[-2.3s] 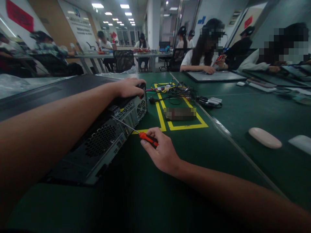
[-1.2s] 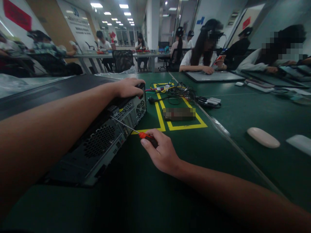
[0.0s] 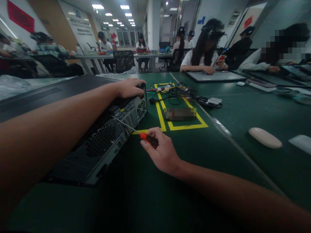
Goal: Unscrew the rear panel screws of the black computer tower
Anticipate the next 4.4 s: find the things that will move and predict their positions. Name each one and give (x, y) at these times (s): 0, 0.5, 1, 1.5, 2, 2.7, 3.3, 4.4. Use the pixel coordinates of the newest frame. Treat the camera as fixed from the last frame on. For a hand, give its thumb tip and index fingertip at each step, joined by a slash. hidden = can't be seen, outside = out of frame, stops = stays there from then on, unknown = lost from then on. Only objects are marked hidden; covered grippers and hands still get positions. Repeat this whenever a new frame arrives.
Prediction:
orange and black screwdriver: (143, 136) (143, 136) (142, 137) (142, 138) (143, 136) (142, 136) (143, 136) (145, 148)
black computer tower: (85, 130) (84, 130) (83, 131) (83, 132) (84, 131) (84, 131) (84, 131) (79, 126)
left hand: (142, 96)/(147, 85) (143, 96)/(146, 86) (143, 96)/(146, 86) (142, 95)/(146, 86) (142, 95)/(146, 85) (142, 96)/(147, 86) (142, 95)/(145, 86) (118, 121)/(113, 92)
right hand: (140, 141)/(144, 139) (140, 141)/(144, 139) (140, 140)/(143, 139) (140, 143)/(144, 138) (140, 141)/(145, 140) (140, 140)/(143, 139) (139, 141)/(139, 140) (142, 150)/(151, 152)

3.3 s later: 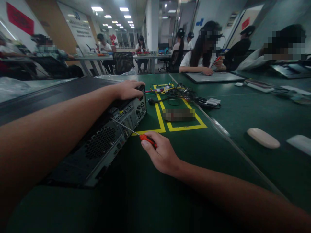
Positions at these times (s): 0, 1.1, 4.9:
orange and black screwdriver: (142, 137) (145, 149) (145, 144)
black computer tower: (84, 132) (79, 128) (66, 120)
left hand: (142, 97)/(144, 87) (117, 122)/(113, 94) (103, 102)/(101, 91)
right hand: (138, 142)/(139, 141) (142, 151)/(150, 153) (143, 148)/(148, 147)

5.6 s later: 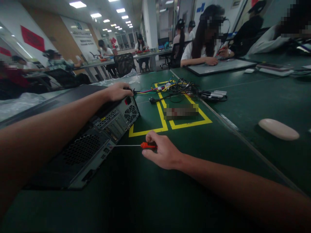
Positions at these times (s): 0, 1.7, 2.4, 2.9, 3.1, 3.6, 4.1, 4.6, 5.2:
orange and black screwdriver: (143, 146) (148, 144) (147, 143) (143, 135) (141, 135) (141, 137) (141, 136) (139, 137) (139, 138)
black computer tower: (75, 131) hidden hidden (79, 128) (80, 131) (79, 138) (86, 135) stops
right hand: (142, 151)/(148, 145) (147, 150)/(147, 148) (145, 148)/(146, 147) (142, 139)/(141, 137) (141, 139)/(139, 136) (141, 141)/(138, 136) (142, 141)/(139, 136) (140, 142)/(136, 137) (140, 142)/(136, 137)

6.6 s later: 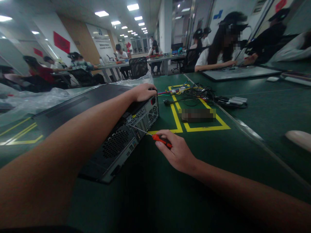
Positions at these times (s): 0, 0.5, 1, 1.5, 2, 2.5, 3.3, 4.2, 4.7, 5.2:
left hand: (155, 94)/(157, 94) (155, 93)/(154, 94) (155, 97)/(156, 91) (153, 96)/(155, 90) (149, 93)/(153, 90) stops

